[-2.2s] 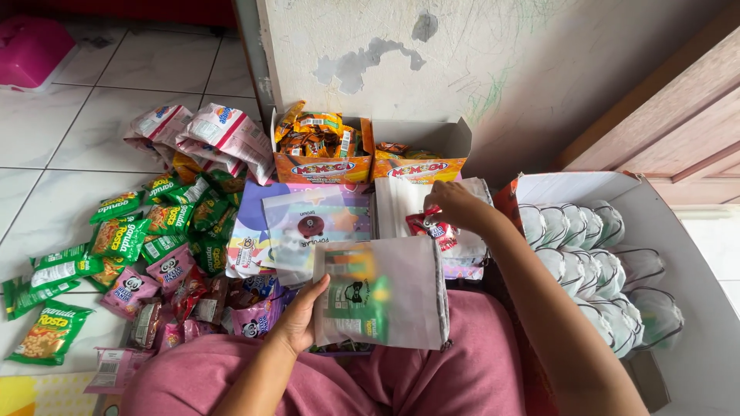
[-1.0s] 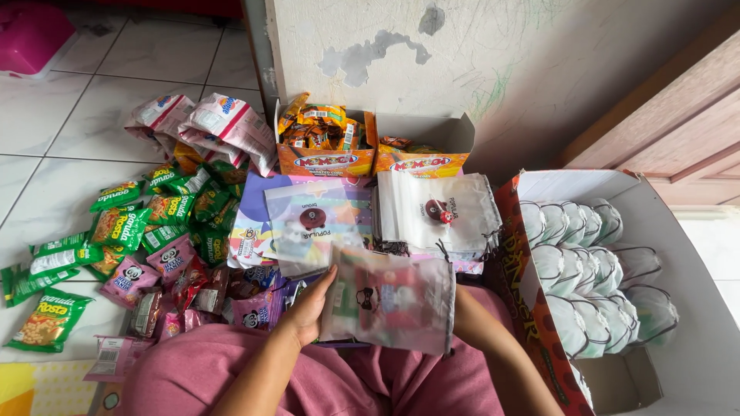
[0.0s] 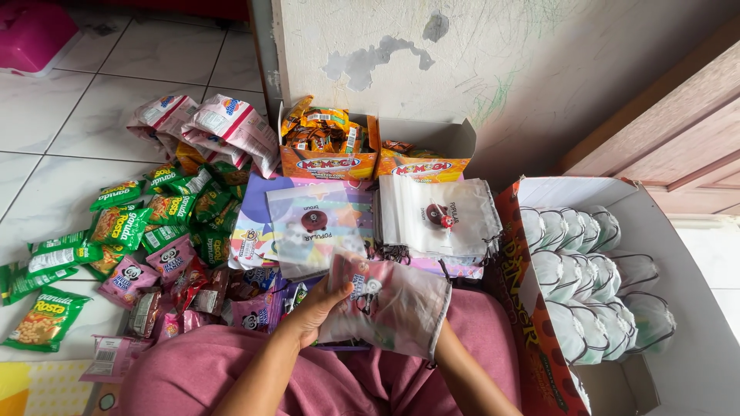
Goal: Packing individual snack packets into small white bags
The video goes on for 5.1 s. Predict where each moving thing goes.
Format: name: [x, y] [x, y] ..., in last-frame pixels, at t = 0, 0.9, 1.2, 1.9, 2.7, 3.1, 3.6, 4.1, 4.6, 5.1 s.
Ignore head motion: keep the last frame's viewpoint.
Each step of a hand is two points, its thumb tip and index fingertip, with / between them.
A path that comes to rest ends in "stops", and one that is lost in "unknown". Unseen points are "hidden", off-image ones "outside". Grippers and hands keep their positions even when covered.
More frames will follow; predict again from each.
frosted white drawstring bag with bear print: [385, 304] [383, 304] [370, 277] [372, 266] [376, 279] [374, 282] [364, 255] [361, 235] [339, 243] [340, 238]
red Hello Panda snack packet: [360, 285] [353, 283] [334, 266] [338, 262] [344, 266] [348, 269] [329, 257] [336, 243] hidden hidden
red lollipop: [445, 221] [445, 221] [445, 221] [467, 239] hidden hidden hidden hidden hidden hidden
left hand: [353, 285]/[358, 274] [354, 290]/[353, 276] [337, 267]/[334, 262] [338, 266]/[335, 263] [340, 274]/[341, 268] [343, 278]/[344, 271] [322, 268]/[322, 255] [344, 254]/[302, 222] [316, 294]/[344, 243] [320, 289]/[339, 256]
right hand: [438, 338]/[430, 322] [428, 283]/[417, 271] [465, 245]/[454, 233] [468, 248]/[461, 233] [405, 334]/[398, 298] [403, 305]/[412, 311] [445, 289]/[433, 261] [410, 230]/[417, 237] [357, 290]/[338, 269] [364, 286]/[341, 264]

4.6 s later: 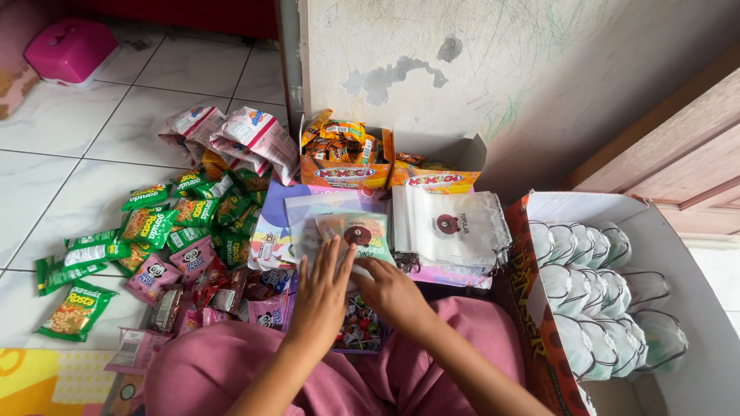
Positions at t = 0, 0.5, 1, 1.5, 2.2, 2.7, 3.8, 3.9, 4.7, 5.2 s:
frosted white drawstring bag with bear print: [350, 245] [350, 242] [351, 243] [351, 246] [348, 241] [351, 244] [345, 239] [345, 240] [456, 244] [633, 402]
left hand: [327, 293]/[355, 245] [330, 290]/[350, 259] [329, 292]/[349, 262] [305, 294]/[322, 255] [245, 289]/[254, 257] [329, 295]/[343, 255] [329, 294]/[338, 281] [329, 292]/[338, 281] [320, 286]/[316, 256] [390, 312]/[398, 281]
right hand: [366, 291]/[349, 270] [372, 289]/[351, 267] [373, 288]/[350, 267] [405, 294]/[393, 278] [444, 288]/[443, 291] [378, 296]/[367, 248] [372, 275]/[347, 249] [371, 277]/[347, 249] [486, 244]/[476, 238] [635, 394]/[642, 406]

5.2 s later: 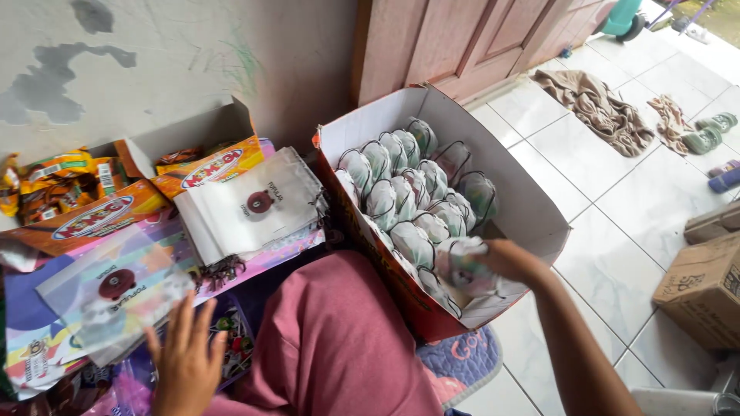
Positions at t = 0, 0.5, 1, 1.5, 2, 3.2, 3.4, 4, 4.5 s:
frosted white drawstring bag with bear print: [468, 266] [458, 288] [456, 289] [454, 293] [454, 298] hidden hidden hidden hidden
green Garuda Rosta packet: outside outside outside outside outside outside outside outside [113, 362]
left hand: [224, 335]/[212, 301] [240, 342]/[232, 309] [414, 341]/[453, 310] [416, 348]/[452, 311] [223, 329]/[235, 302] outside outside outside [32, 369]/[73, 342]
right hand: [470, 257]/[481, 261] [485, 310]/[475, 303] [460, 280]/[453, 284] [459, 297]/[450, 298] [415, 235]/[402, 237] [167, 337]/[143, 310] [169, 337]/[144, 309] [143, 327]/[139, 303] [146, 341]/[139, 314]

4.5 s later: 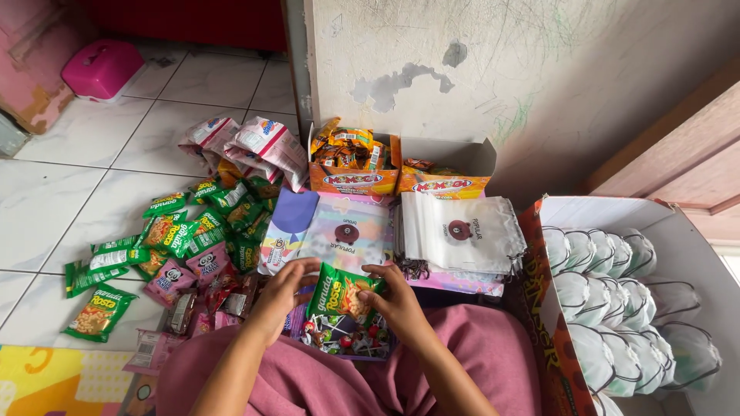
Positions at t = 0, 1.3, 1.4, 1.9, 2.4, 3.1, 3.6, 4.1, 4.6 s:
green Garuda Rosta packet: [346, 295] [360, 274] [355, 273] [359, 286] [351, 282] [368, 303] [371, 298] [372, 296] [467, 213]
left hand: [302, 266]/[319, 261] [321, 280]/[323, 290] [317, 277]/[317, 288] [321, 277]/[317, 290] [333, 285]/[335, 268] [368, 313]/[360, 284] [363, 304]/[362, 287] [363, 304]/[361, 291] [341, 293]/[344, 280]
right hand: [361, 293]/[363, 269] [398, 276]/[393, 283] [381, 292]/[379, 298] [378, 312]/[376, 313] [358, 317]/[356, 313] [373, 287]/[385, 294] [377, 283]/[390, 291] [380, 291]/[385, 282] [473, 217]/[482, 206]

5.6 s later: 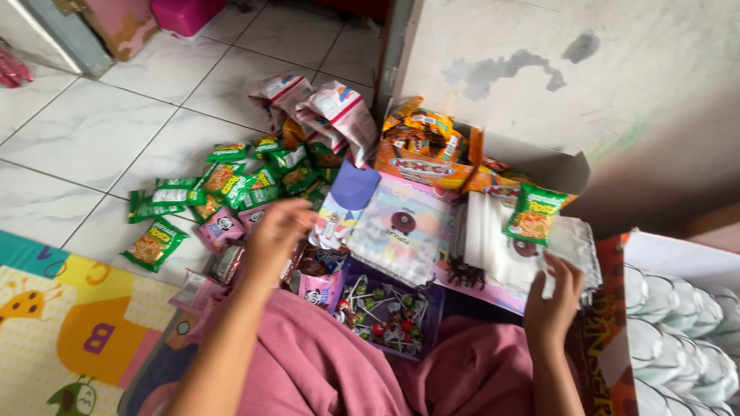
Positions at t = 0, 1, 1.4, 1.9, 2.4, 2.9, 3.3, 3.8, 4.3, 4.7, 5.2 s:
green Garuda Rosta packet: [155, 244] [168, 229] [382, 243] [417, 287] [420, 290] [427, 271] [411, 254] [429, 258] [410, 280] stops
left hand: [307, 216]/[308, 204] [175, 244]/[159, 228] [351, 257]/[373, 227] [383, 265]/[385, 266] [381, 269]/[384, 271] [397, 286]/[402, 286] [386, 275]/[395, 279] [384, 286]/[393, 273] [413, 274]/[401, 277] [417, 275]/[402, 277] [403, 263]/[388, 254]
right hand: [543, 273]/[546, 254] [533, 276]/[529, 261] [460, 267]/[456, 245] [437, 273]/[434, 265] [454, 266]/[455, 281] [460, 248]/[460, 262] [446, 260]/[445, 267] [468, 263]/[471, 270] [452, 259]/[447, 249] [431, 274]/[428, 282] [434, 268]/[434, 271]

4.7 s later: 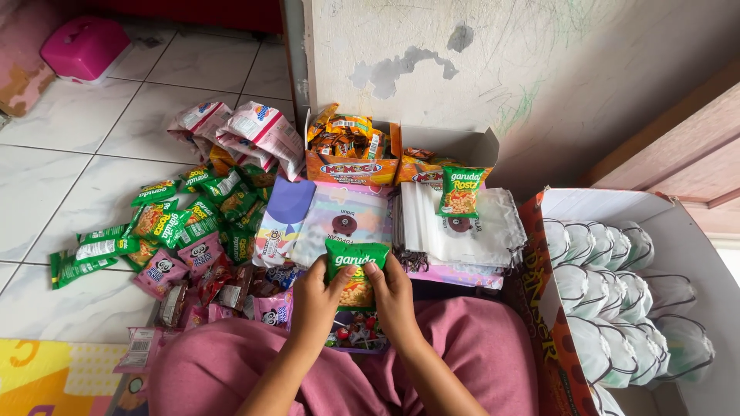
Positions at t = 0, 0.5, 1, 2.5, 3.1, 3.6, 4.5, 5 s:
green Garuda Rosta packet: [355, 274] [353, 271] [360, 269] [464, 207] stops
bunch of green snack packets: [94, 252] [94, 252] [94, 252] [94, 252] [92, 245] [104, 246] [179, 226] [184, 242]
left hand: [355, 268]/[344, 273] [341, 259]/[329, 254] [343, 257]/[344, 256] [317, 247]/[328, 246] [129, 229]/[89, 219] [124, 217]/[77, 232] [170, 181]/[141, 169] [178, 208]/[165, 192]
right hand: [370, 263]/[370, 272] [373, 257]/[376, 260] [382, 256]/[385, 262] [486, 199]/[490, 196] [483, 248]/[481, 237] [476, 243]/[476, 235] [465, 237]/[462, 231] [464, 236]/[459, 230]

